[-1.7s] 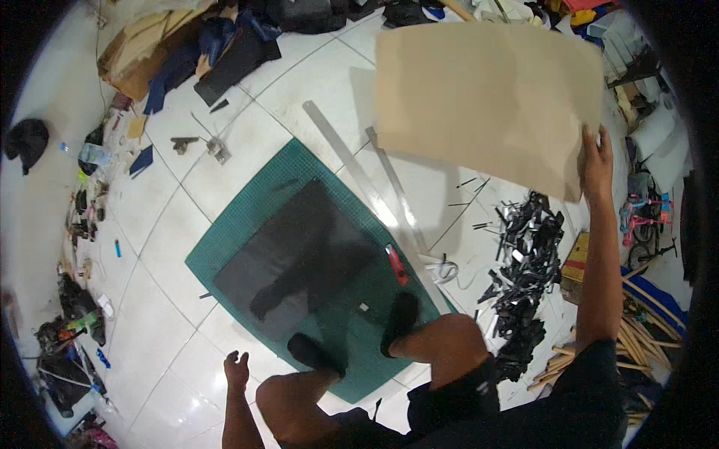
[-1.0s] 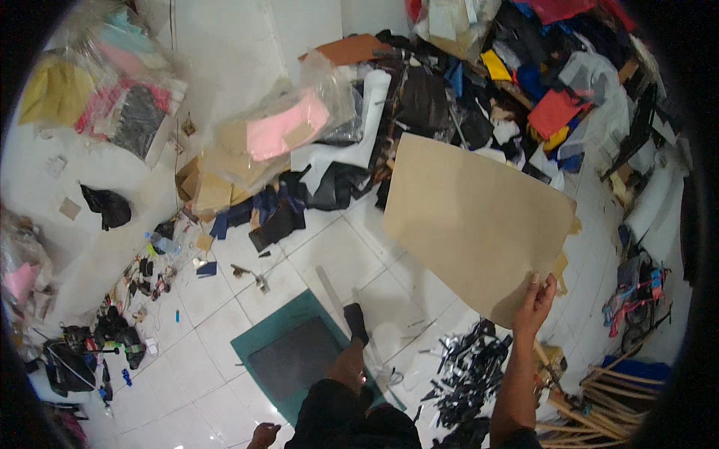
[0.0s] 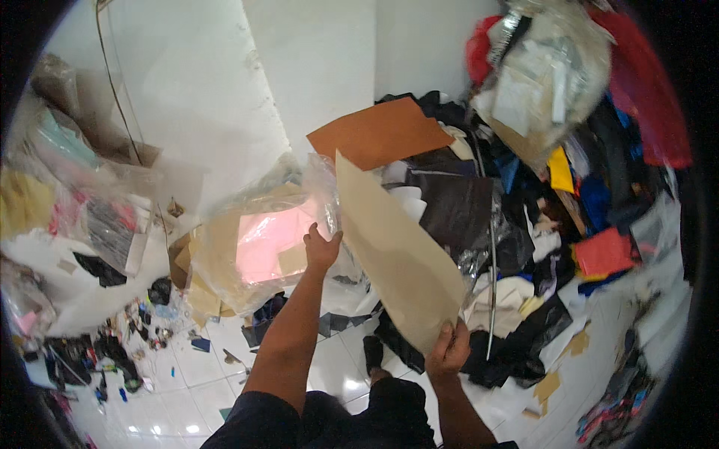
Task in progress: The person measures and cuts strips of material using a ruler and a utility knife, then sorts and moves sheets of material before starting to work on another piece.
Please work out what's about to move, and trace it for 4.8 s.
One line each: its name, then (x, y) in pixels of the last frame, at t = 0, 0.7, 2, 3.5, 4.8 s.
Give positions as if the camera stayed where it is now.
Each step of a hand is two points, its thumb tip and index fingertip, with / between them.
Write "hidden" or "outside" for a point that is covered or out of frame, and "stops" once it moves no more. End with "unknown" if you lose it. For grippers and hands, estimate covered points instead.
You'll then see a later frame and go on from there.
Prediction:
large tan sheet: (399, 256) (397, 222) (378, 201) (374, 201) (304, 242)
left hand: (339, 234)/(314, 225) (316, 252)/(306, 240) (332, 263)/(325, 250) (336, 232)/(327, 219) (338, 211)/(330, 200)
right hand: (448, 327)/(449, 314) (440, 239)/(446, 226) (437, 193)/(436, 175) (415, 165)/(400, 151) (337, 231)/(336, 231)

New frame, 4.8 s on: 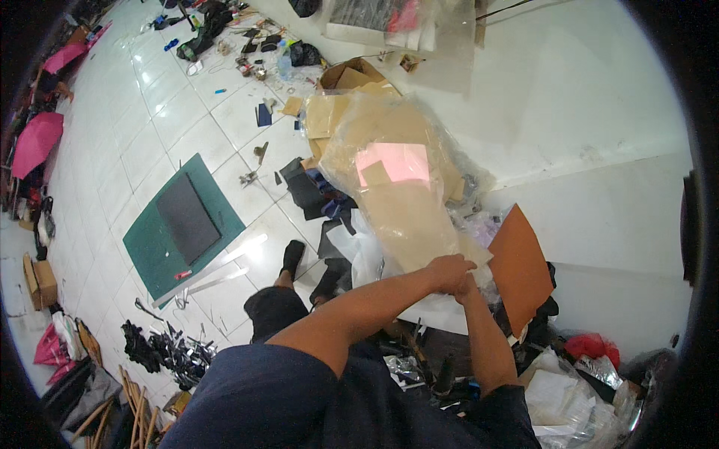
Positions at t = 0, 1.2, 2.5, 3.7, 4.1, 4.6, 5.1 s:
large tan sheet: (418, 230) (382, 215) (382, 215) (382, 215) (382, 215) (382, 215) hidden
clear plastic bag with pink and tan sheets: (395, 182) (421, 190) (421, 190) (421, 190) (421, 190) (421, 190) hidden
left hand: (464, 282)/(473, 270) (256, 386)/(257, 385) (83, 299)/(87, 299) (71, 217)/(77, 216) (63, 211)/(68, 215) (71, 224)/(77, 225) (167, 225)/(175, 224)
right hand: (439, 270)/(437, 266) (478, 230)/(482, 232) (126, 193)/(135, 193) (75, 237)/(79, 243) (59, 229)/(64, 238) (67, 242)/(73, 246) (162, 253)/(162, 252)

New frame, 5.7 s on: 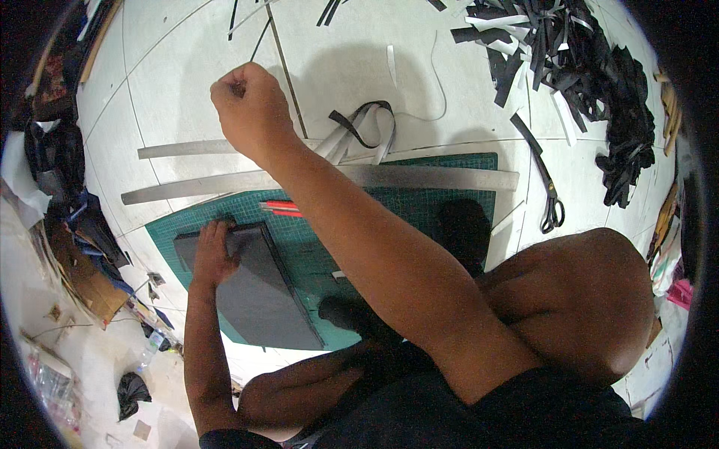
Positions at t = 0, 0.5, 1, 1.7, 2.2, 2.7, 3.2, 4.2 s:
left hand: (234, 254)/(230, 224) (227, 263)/(225, 236) (229, 270)/(222, 239) (229, 266)/(223, 235) (232, 265)/(224, 235) (234, 265)/(226, 238) (234, 265)/(225, 238) (239, 260)/(224, 235)
right hand: (219, 90)/(229, 90) (221, 98)/(229, 98) (217, 95)/(224, 94) (216, 92)/(223, 96) (228, 188)/(237, 182) (282, 228)/(283, 222) (279, 223)/(279, 213) (258, 236)/(252, 207)

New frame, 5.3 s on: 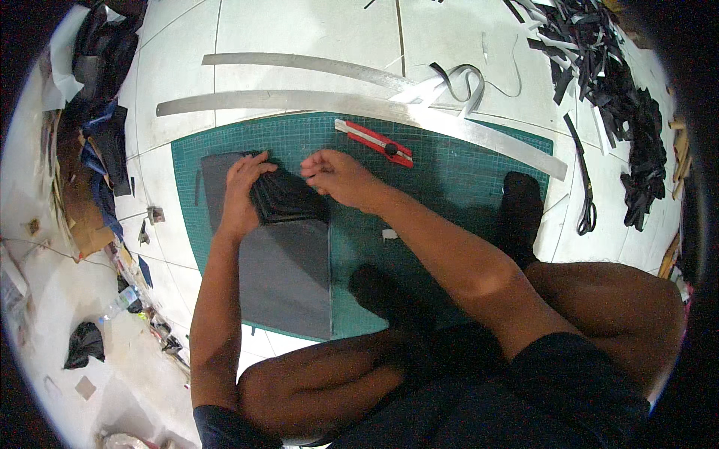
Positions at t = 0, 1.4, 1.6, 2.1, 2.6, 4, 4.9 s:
right hand: (309, 181)/(304, 168) (293, 182)/(285, 178) (292, 185)/(281, 182) (291, 197)/(277, 182) (291, 206)/(277, 185) (295, 196)/(285, 183) (296, 203)/(297, 190)

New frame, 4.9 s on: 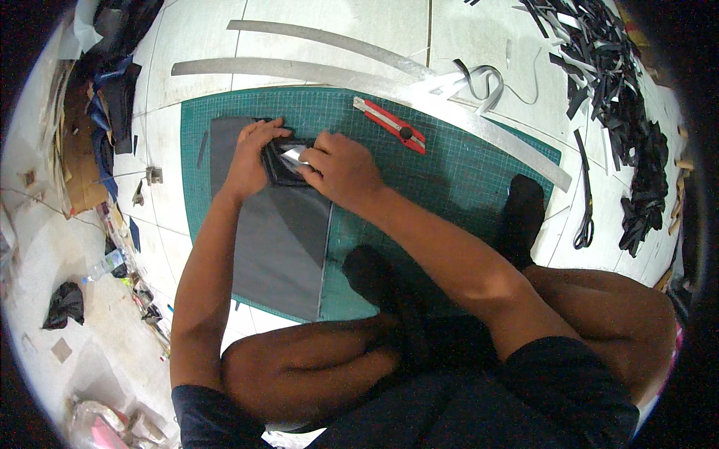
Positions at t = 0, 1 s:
left hand: (281, 157)/(286, 131) (266, 151)/(259, 118)

